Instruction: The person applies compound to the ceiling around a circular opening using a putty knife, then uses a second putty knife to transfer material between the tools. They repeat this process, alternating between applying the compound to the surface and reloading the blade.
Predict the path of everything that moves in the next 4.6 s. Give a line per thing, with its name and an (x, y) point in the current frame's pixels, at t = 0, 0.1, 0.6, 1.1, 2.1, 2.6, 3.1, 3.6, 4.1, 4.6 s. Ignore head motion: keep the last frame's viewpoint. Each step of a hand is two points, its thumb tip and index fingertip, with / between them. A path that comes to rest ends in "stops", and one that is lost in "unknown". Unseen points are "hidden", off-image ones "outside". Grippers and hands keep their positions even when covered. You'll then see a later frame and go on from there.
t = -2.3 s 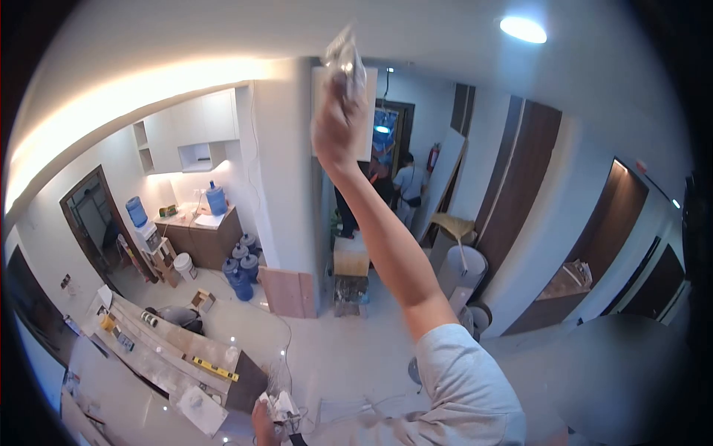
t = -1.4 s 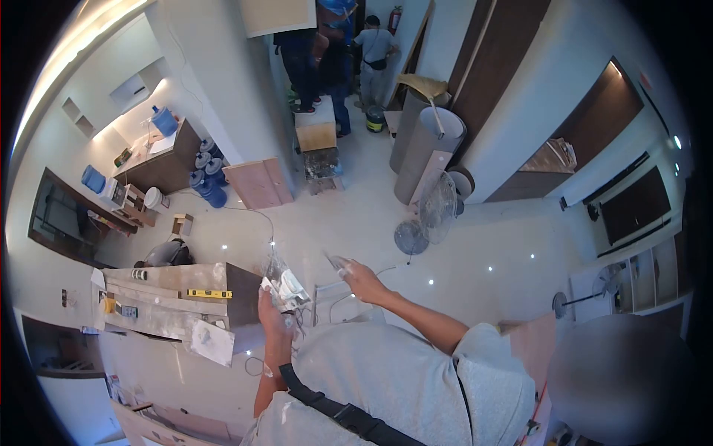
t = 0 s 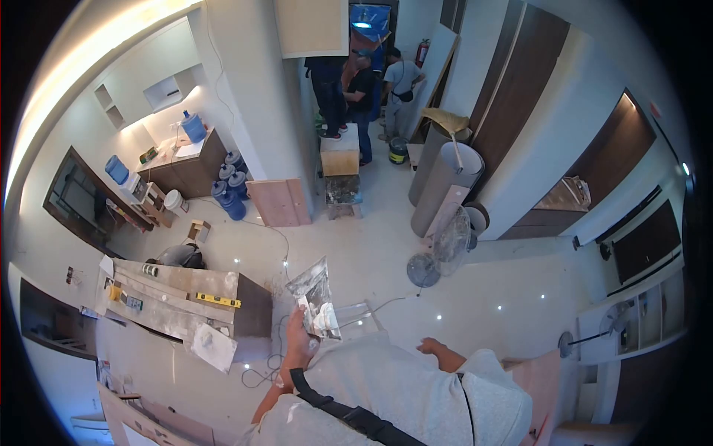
right hand: (413, 347)/(420, 336) (425, 340)/(435, 326) (557, 50)/(566, 28) unknown

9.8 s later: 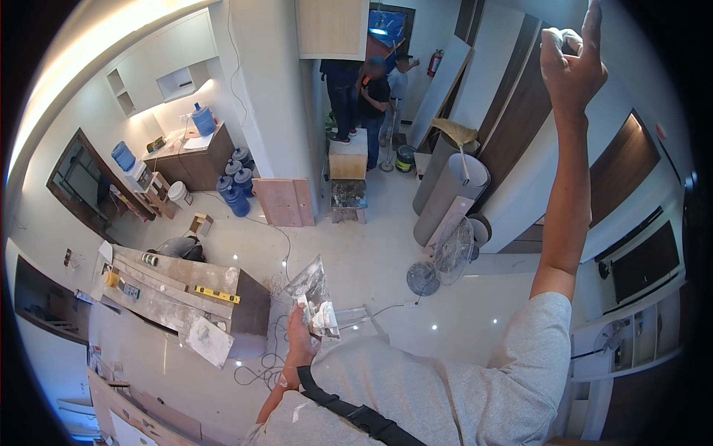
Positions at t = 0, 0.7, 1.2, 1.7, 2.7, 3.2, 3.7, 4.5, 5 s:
wide steel putty knife blade: (309, 280) (308, 280) (307, 279) (309, 277) (332, 257) (333, 264) (334, 270) (359, 280) (349, 283)
steel putty knife blade with compound: (321, 318) (321, 318) (321, 318) (322, 315) (334, 312) (341, 309) (354, 318) (325, 286) (321, 283)
left hand: (303, 305)/(308, 300) (302, 305)/(308, 299) (301, 309)/(309, 302) (304, 305)/(312, 299) (316, 293)/(328, 282) (323, 295)/(334, 285) (335, 301)/(344, 295) (302, 271)/(306, 265) (300, 278)/(305, 270)

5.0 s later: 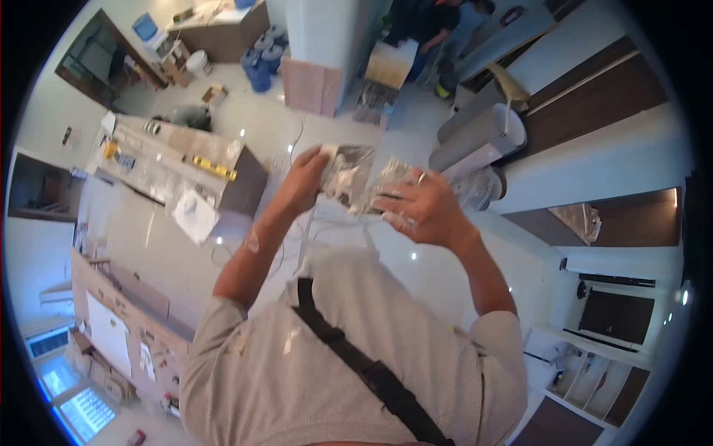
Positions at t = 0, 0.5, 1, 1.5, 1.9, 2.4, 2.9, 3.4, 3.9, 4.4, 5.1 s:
wide steel putty knife blade: (388, 185) (596, 55) hidden hidden hidden hidden hidden hidden hidden hidden hidden
steel putty knife blade with compound: (346, 175) (330, 173) (309, 184) (300, 191) (297, 194) (296, 197) (293, 196) (299, 197) stops
left hand: (325, 162)/(331, 154) (310, 163)/(319, 161) (289, 179)/(299, 178) (279, 188)/(292, 185) (276, 190)/(289, 189) (275, 195)/(285, 193) (272, 194)/(282, 194) (278, 193)/(288, 195) stops
right hand: (391, 217)/(381, 204) (590, 85)/(598, 76) unknown

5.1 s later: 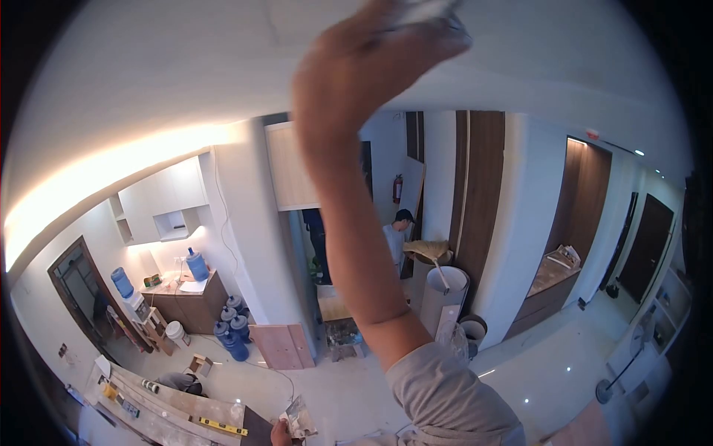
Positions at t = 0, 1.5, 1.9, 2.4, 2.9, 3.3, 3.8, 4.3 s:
wide steel putty knife blade: (429, 13) (425, 34) (389, 79) (447, 37) (362, 75) (368, 61) (328, 78) (309, 36)
right hand: (390, 6)/(428, 5) (360, 14)/(401, 16) (385, 83)/(389, 78) (409, 38)/(429, 26) (362, 73)/(361, 69) (365, 53)/(364, 54) (307, 83)/(330, 71) (290, 40)/(304, 28)

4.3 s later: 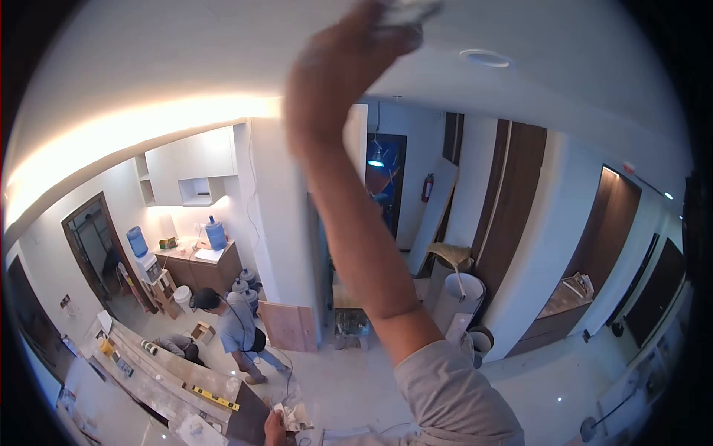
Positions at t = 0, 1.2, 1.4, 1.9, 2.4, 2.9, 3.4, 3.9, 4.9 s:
wide steel putty knife blade: (408, 13) (387, 169) (366, 330) (357, 391) (349, 381) (328, 390) (346, 367) (342, 385) (360, 358)
steel putty knife blade with compound: (293, 413) (300, 403) (306, 398) (331, 380) (319, 389) (316, 398) (303, 383) (311, 383) (314, 389)
left hand: (278, 411)/(287, 409) (284, 402)/(291, 398) (290, 395)/(297, 389) (312, 380)/(316, 376) (303, 381)/(308, 379) (305, 384)/(309, 382) (287, 382)/(292, 378) (294, 383)/(299, 380) (296, 385)/(303, 380)
right hand: (391, 11)/(398, 4) (402, 205)/(398, 170) (384, 328)/(370, 318) (366, 396)/(357, 377) (360, 390)/(350, 384) (346, 407)/(333, 401) (360, 365)/(347, 364) (351, 385)/(344, 378) (370, 365)/(365, 356)

